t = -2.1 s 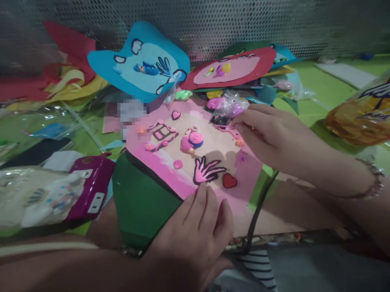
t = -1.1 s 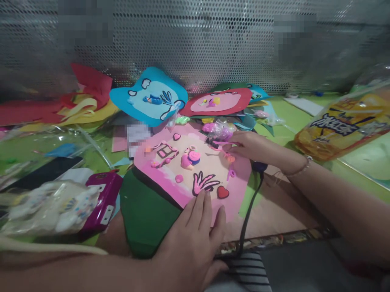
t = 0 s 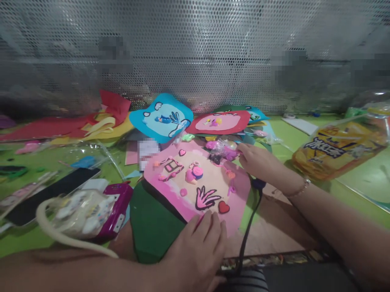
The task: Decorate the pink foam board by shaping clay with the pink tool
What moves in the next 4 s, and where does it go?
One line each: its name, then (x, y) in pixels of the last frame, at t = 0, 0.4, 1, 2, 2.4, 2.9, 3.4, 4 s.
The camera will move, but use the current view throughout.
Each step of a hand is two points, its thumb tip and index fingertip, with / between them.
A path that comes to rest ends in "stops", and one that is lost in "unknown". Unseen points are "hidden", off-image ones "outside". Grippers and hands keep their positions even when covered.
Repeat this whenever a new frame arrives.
left hand: (226, 278)/(225, 226) (227, 279)/(226, 226) (227, 277)/(225, 228) (224, 255)/(227, 233) (222, 250)/(227, 228) (223, 253)/(227, 230) stops
right hand: (243, 156)/(238, 155) (220, 183)/(215, 184) (222, 191)/(219, 193) (223, 202)/(231, 204) (224, 202)/(236, 206) (223, 200)/(233, 204) (222, 199)/(228, 200) (224, 195)/(228, 196)

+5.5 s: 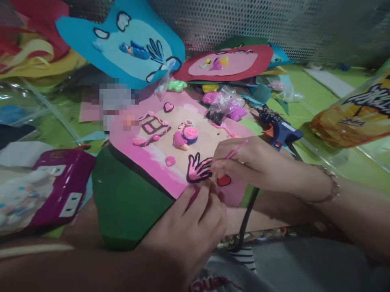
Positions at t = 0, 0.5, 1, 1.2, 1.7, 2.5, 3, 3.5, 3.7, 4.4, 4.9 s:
thin pink sculpting tool: (233, 152) (233, 148) (233, 155) (240, 161) (238, 157) (228, 145) (229, 146) (231, 146) (234, 149) (232, 150) (237, 142)
right hand: (212, 163)/(217, 176) (215, 158)/(218, 175) (213, 164)/(220, 177) (218, 170)/(220, 178) (220, 165)/(223, 176) (213, 158)/(219, 162) (215, 159)/(220, 165) (217, 159)/(220, 165) (221, 160)/(220, 168) (216, 161)/(220, 168) (219, 158)/(222, 163)

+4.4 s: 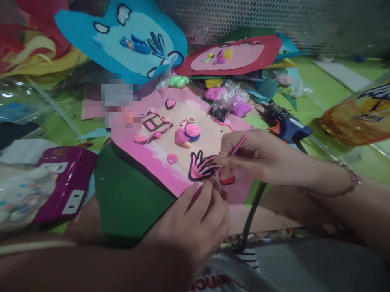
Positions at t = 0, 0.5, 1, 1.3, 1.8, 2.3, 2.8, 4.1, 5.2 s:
thin pink sculpting tool: (236, 148) (242, 139) (257, 170) (260, 178) (264, 184) (266, 175) (263, 161) hidden hidden
left hand: (219, 228)/(226, 201) (218, 228)/(227, 200) (218, 229)/(227, 201) (219, 229)/(227, 202) (219, 231)/(227, 201) (217, 229)/(225, 200) (217, 230)/(227, 200) (222, 238)/(227, 201) (222, 243)/(226, 201)
right hand: (219, 159)/(224, 166) (222, 156)/(226, 161) (230, 164)/(225, 174) (230, 168)/(227, 178) (229, 171)/(226, 177) (233, 163)/(226, 170) (238, 143)/(230, 148) (230, 128)/(226, 132) (271, 108)/(264, 114)

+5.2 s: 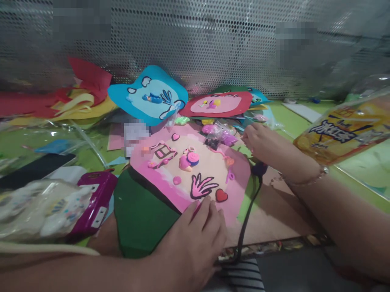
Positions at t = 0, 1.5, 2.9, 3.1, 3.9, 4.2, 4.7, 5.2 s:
thin pink sculpting tool: hidden (227, 162) (230, 169) (230, 170) (234, 174) (233, 177) (236, 173) (230, 171)
left hand: (224, 263)/(224, 218) (217, 243)/(220, 211) (216, 239)/(221, 209) (215, 236)/(222, 210) (214, 235)/(220, 208) (214, 234)/(220, 208) (218, 240)/(220, 213) (216, 237)/(219, 211)
right hand: (252, 140)/(247, 144) (219, 173)/(221, 174) (221, 171)/(219, 182) (219, 173)/(217, 184) (225, 176)/(219, 187) (222, 182)/(215, 190) (226, 178)/(219, 189) (221, 177)/(216, 187)

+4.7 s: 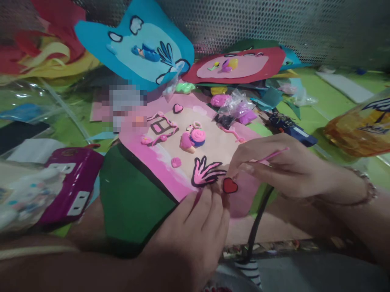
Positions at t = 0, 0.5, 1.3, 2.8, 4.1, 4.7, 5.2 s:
thin pink sculpting tool: (260, 161) (249, 158) (240, 152) (244, 150) (248, 149) (252, 143) (249, 147)
right hand: (244, 167)/(231, 179) (235, 165)/(227, 177) (226, 156)/(229, 171) (230, 153)/(232, 168) (235, 146)/(236, 164) (239, 142)/(242, 160) (238, 146)/(240, 160)

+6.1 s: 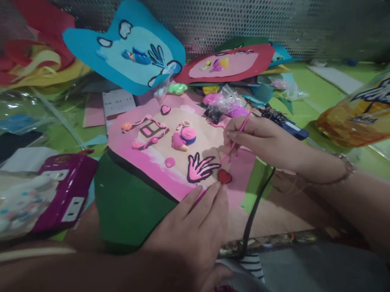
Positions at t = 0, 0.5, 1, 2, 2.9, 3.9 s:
thin pink sculpting tool: (236, 140) (228, 138) (216, 138) (220, 135) (219, 134) (233, 126)
left hand: (234, 267)/(228, 206) (222, 238)/(228, 203) (219, 235)/(228, 202) (218, 235)/(228, 202) (219, 236)/(227, 203) (223, 241)/(228, 205)
right hand: (226, 136)/(229, 146) (220, 134)/(217, 138) (212, 140)/(209, 145) (217, 138)/(205, 142) (216, 138)/(205, 140) (224, 130)/(216, 137)

